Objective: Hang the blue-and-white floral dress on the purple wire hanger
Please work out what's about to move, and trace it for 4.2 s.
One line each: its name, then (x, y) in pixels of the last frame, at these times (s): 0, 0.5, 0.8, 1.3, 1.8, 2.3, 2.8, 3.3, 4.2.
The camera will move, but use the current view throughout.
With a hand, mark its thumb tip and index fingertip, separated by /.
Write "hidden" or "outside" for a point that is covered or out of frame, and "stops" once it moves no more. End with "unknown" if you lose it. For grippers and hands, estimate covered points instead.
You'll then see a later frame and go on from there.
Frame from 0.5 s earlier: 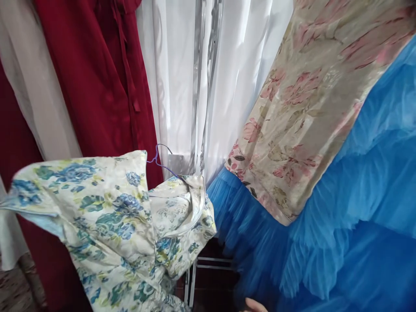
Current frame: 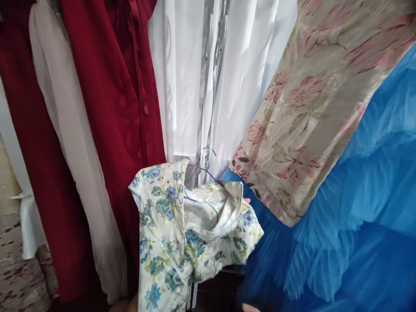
blue-and-white floral dress: hidden (184, 241) (182, 235) (185, 239) (183, 253) (193, 237) (189, 234) (185, 225) (184, 230)

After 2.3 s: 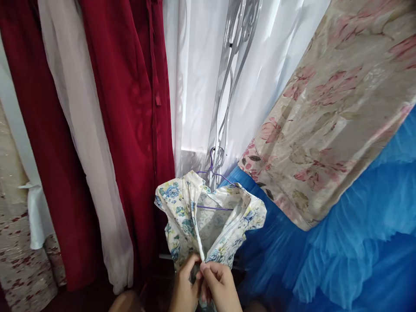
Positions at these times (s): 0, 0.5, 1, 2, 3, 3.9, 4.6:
blue-and-white floral dress: (205, 234) (202, 231) (202, 223) (199, 227) (224, 286) (191, 259) (186, 234)
left hand: (206, 267)/(208, 263) (214, 265)/(213, 275) (201, 232)/(205, 229) (149, 174)/(150, 179) (226, 241)/(227, 243) (151, 216)/(145, 222) (145, 191)/(149, 189)
right hand: (202, 258)/(198, 279) (212, 195)/(208, 209) (216, 197)/(210, 209) (208, 233)/(204, 253) (221, 267)/(214, 272) (216, 207)/(212, 199) (213, 211)/(211, 217)

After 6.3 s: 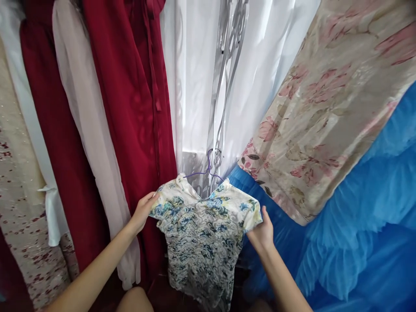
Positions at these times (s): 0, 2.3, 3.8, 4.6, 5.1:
blue-and-white floral dress: (203, 241) (204, 235) (219, 237) (218, 233) (236, 252)
left hand: (161, 193)/(163, 195) (181, 247)/(197, 243) (210, 209)/(210, 197) (173, 208)/(171, 211) (228, 232)/(231, 234)
right hand: (258, 203)/(248, 203) (222, 256)/(221, 270) (229, 195)/(227, 203) (224, 227)/(223, 235) (235, 241)/(221, 244)

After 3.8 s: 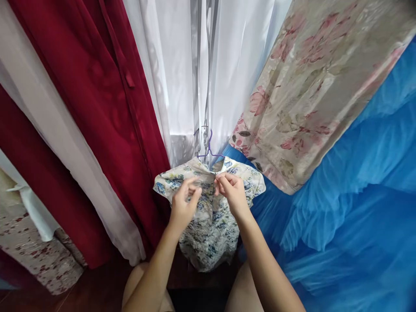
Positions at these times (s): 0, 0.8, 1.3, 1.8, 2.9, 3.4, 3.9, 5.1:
blue-and-white floral dress: (209, 217) (211, 212) (228, 228) (230, 266) (211, 202) (211, 218) (202, 222) hidden
left hand: (200, 191)/(199, 179) (165, 194)/(163, 198) (219, 211)/(222, 212) (204, 251)/(195, 252) (183, 165)/(189, 164) (165, 163)/(167, 167) (156, 176)/(160, 174) unknown
right hand: (217, 176)/(216, 184) (216, 206)/(216, 214) (226, 218)/(213, 222) (259, 230)/(252, 239) (257, 175)/(253, 168) unknown

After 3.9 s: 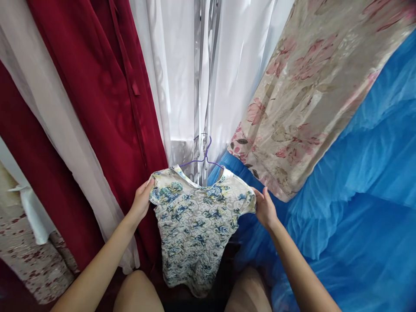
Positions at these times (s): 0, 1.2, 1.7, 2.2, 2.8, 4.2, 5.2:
purple wire hanger: (205, 164) hidden hidden (197, 167) stops

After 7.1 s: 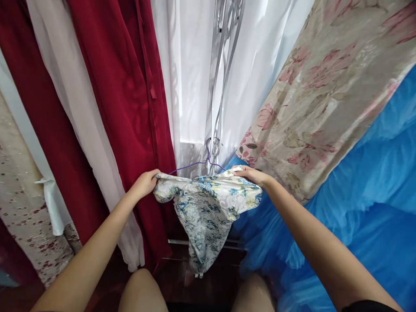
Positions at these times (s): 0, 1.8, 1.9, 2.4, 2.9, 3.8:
blue-and-white floral dress: (208, 208) (215, 229) (207, 224) (201, 228) (203, 222) (215, 221)
purple wire hanger: (207, 166) (232, 166) (220, 161) (217, 172) stops
left hand: (162, 178)/(165, 179) (183, 197)/(200, 206) (165, 207)/(186, 206) (191, 235)/(190, 227) (197, 238)/(196, 231) (216, 252)/(214, 242)
right hand: (233, 175)/(232, 175) (269, 186)/(267, 189) (262, 179)/(258, 184) (234, 230)/(228, 238) (210, 235)/(211, 244) (217, 246)/(219, 255)

